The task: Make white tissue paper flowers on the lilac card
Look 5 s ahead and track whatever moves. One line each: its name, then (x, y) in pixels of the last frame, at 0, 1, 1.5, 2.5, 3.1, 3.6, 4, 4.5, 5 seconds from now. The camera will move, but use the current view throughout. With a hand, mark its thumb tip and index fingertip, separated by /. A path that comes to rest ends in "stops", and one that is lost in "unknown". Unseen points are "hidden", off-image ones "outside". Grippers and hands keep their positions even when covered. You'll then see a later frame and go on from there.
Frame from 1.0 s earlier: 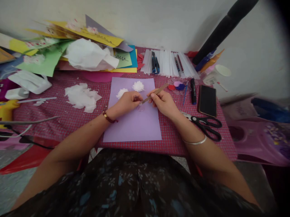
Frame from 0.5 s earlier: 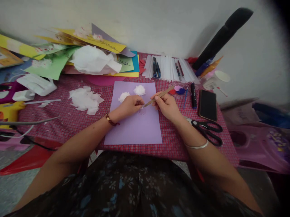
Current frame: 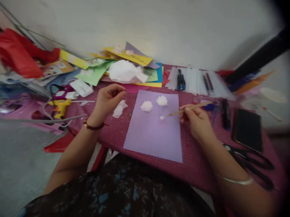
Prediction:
wooden stick: (188, 109) (185, 110) (183, 114) (186, 115) (197, 110) (188, 110) (185, 111) (182, 111) (185, 110)
small white tissue piece: hidden hidden (164, 113) (172, 113) (167, 117) (167, 119) (166, 120) (165, 119) (162, 119)
left hand: (126, 94)/(126, 94) (124, 105)/(122, 108) (164, 112)/(162, 115) (172, 115)/(167, 114) (165, 114)/(166, 118) (163, 116)/(163, 119) (163, 114)/(167, 115) (153, 126)/(168, 113) (150, 116)/(157, 104)
right hand: (182, 107)/(179, 109) (181, 108)/(177, 111) (177, 114)/(176, 114) (176, 117)/(179, 115) (189, 105)/(186, 106) (183, 105)/(177, 113) (179, 107)/(174, 114) (177, 106)/(172, 113) (184, 104)/(179, 110)

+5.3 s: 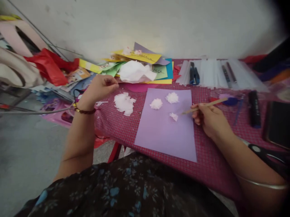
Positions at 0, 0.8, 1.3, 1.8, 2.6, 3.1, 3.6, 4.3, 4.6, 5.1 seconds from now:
wooden stick: (204, 106) (204, 106) (212, 105) (199, 112) (185, 117) (204, 117) (198, 118) (193, 119) (205, 115) (201, 111)
small white tissue piece: hidden hidden (116, 94) (171, 99) (170, 104) (168, 105) (169, 105) (170, 105) (168, 104) (169, 108)
left hand: (119, 87)/(118, 90) (112, 103)/(117, 98) (115, 96)/(113, 97) (170, 99)/(169, 97) (167, 103)/(168, 102) (167, 103)/(168, 104) (167, 103)/(168, 103) (167, 104)/(167, 105) (165, 102)/(165, 101) (171, 104)/(168, 104)
right hand: (198, 104)/(193, 107) (195, 103)/(191, 108) (201, 101)/(197, 106) (190, 112)/(185, 113) (179, 117)/(178, 118) (194, 109)/(192, 122) (186, 112)/(187, 123) (183, 115)/(183, 123) (194, 109)/(191, 118) (190, 109)/(189, 112)

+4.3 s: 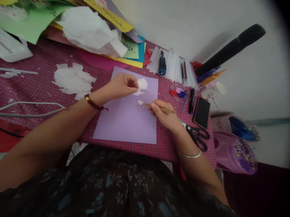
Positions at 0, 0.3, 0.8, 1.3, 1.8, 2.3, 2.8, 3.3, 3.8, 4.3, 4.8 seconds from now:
wooden stick: (159, 108) (169, 104) (166, 100) (159, 101) (158, 102) (167, 99) (168, 100) (158, 103) (150, 105) (168, 98) (157, 102)
small white tissue piece: (138, 92) (137, 91) (138, 95) (148, 105) (146, 104) (137, 100) (137, 104) (138, 105) (139, 104) (141, 103) (141, 103)
small white tissue square: hidden hidden hidden (133, 99) (115, 116) stops
left hand: (136, 91)/(136, 91) (135, 88)/(134, 87) (141, 91)/(138, 90) (139, 98)/(135, 98) (146, 102)/(143, 104) (134, 99)/(131, 101) (134, 101)/(134, 105) (137, 100)/(137, 103) (132, 95)/(138, 93) (131, 97)/(134, 99) (115, 116)/(116, 111)
right hand: (151, 103)/(150, 112) (162, 98)/(157, 107) (159, 98)/(156, 101) (150, 104)/(153, 102) (149, 105)/(152, 102) (161, 96)/(157, 96) (164, 95)/(154, 101) (150, 101)/(146, 105) (144, 103)/(143, 106) (163, 93)/(156, 102) (153, 98)/(148, 105)

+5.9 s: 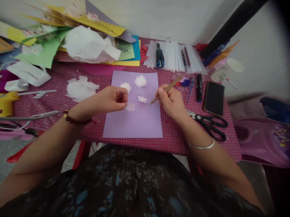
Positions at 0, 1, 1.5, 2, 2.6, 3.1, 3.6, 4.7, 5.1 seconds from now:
wooden stick: (166, 90) (168, 89) (163, 90) (175, 83) (164, 91) (162, 92) (170, 88) stops
small white tissue square: (130, 107) (134, 115) (131, 111) (147, 104) (146, 102) (143, 100) stops
left hand: (126, 107)/(124, 105) (133, 115)/(130, 115) (132, 112)/(128, 111) (147, 101)/(146, 103) (142, 94)/(145, 89) (131, 103)/(133, 103) (106, 94)/(108, 96) (88, 76)/(93, 80) (90, 82)/(84, 83)
right hand: (157, 87)/(156, 98) (160, 83)/(159, 95) (154, 86)/(155, 95) (168, 77)/(165, 89) (156, 88)/(155, 96) (155, 89)/(154, 94) (163, 85)/(160, 92) stops

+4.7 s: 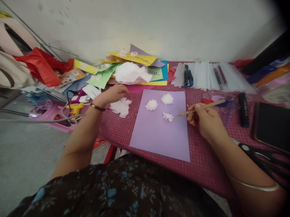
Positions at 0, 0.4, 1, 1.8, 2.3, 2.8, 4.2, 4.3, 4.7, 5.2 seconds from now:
wooden stick: (201, 108) (199, 108) (196, 111) (195, 112) (193, 115) (198, 112) (188, 119) (198, 114) (194, 111) (194, 111)
small white tissue piece: hidden hidden (166, 105) (164, 108) (164, 113) (166, 122) (169, 119) stops
left hand: (127, 94)/(129, 97) (126, 98)/(123, 99) (169, 104)/(168, 104) (164, 107)/(164, 103) (164, 110)/(163, 110) (169, 119)/(169, 120) (166, 107)/(165, 110) (166, 108)/(165, 110) (150, 108)/(152, 109) (118, 97)/(120, 95)
right hand: (193, 103)/(189, 110) (193, 104)/(188, 110) (189, 104)/(187, 112) (183, 110)/(182, 116) (182, 112)/(181, 119) (187, 109)/(185, 117) (178, 116)/(177, 121) (186, 111)/(183, 117) (188, 107)/(187, 112) (187, 107)/(186, 112)

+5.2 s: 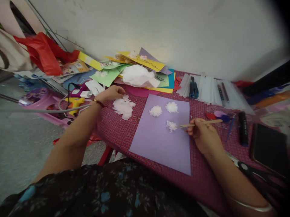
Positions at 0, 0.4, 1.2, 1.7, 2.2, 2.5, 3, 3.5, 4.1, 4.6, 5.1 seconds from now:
wooden stick: (200, 124) (199, 124) (200, 124) (198, 127) (195, 128) (195, 128) (201, 130) (187, 135) (208, 125) (198, 125) (196, 124)
small white tissue square: hidden hidden (128, 92) (166, 107) (164, 113) (168, 128) (171, 128) stops
left hand: (123, 98)/(125, 96) (122, 93)/(121, 93) (128, 95)/(127, 92) (168, 107)/(167, 107) (165, 114)/(164, 110) (168, 127)/(170, 128) (168, 124)/(170, 123) (167, 122)/(170, 122) (158, 101)/(158, 101) unknown
right hand: (193, 119)/(191, 123) (193, 119)/(191, 123) (193, 118)/(190, 123) (191, 123)/(187, 126) (187, 124)/(184, 128) (187, 123)/(184, 128) (193, 125)/(188, 129) (177, 132)/(174, 133) (204, 121)/(199, 126) (193, 120)/(190, 124) (193, 119)/(189, 124)

